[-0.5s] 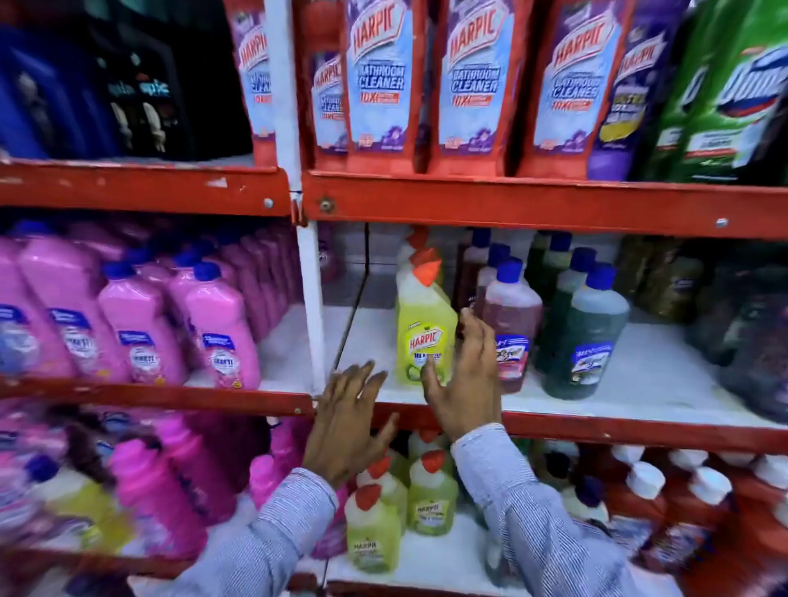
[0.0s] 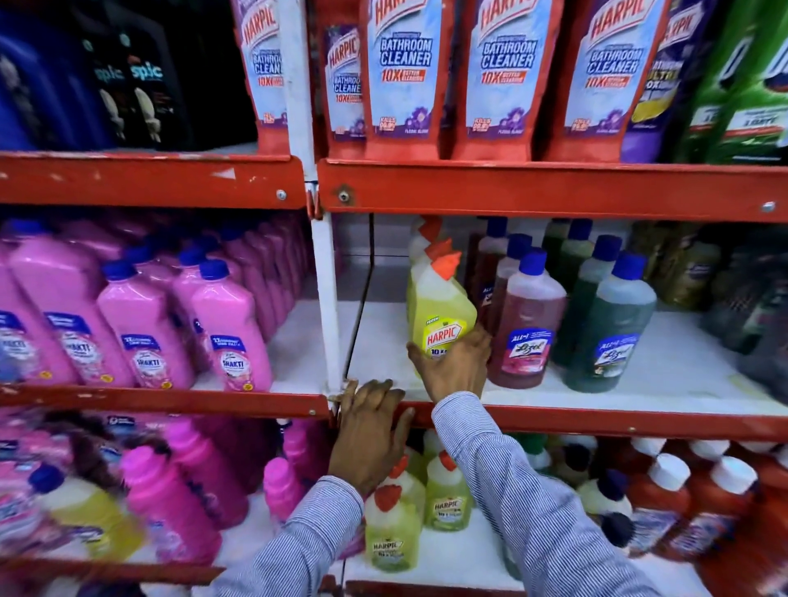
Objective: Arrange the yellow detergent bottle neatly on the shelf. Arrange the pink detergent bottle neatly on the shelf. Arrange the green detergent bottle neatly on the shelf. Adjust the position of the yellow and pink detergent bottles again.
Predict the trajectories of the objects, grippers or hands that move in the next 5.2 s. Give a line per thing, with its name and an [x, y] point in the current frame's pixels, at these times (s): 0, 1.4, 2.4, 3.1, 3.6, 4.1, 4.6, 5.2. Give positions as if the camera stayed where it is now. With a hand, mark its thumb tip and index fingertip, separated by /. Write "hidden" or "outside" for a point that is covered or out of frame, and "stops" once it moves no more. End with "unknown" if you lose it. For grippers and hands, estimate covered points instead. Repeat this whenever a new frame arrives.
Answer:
yellow Harpic bottle: [442, 318] [441, 344] stops
pink Lizol bottle: [527, 322] [536, 328] [542, 339] stops
green Lizol bottle: [612, 326] [612, 326] [621, 330] [631, 342] stops
left hand: [407, 409]/[401, 399] [440, 416]/[402, 389] [442, 420]/[406, 396] [438, 411]/[405, 391] [424, 396]/[422, 373] [431, 395]/[415, 364] [526, 387]/[506, 358] [538, 390]/[528, 375]
right hand: [407, 347]/[467, 335] [495, 372]/[551, 363] [577, 370]/[640, 358] [581, 383]/[610, 369] [459, 404]/[463, 364] [474, 404]/[476, 374] [545, 406]/[558, 360] [621, 411]/[615, 400]

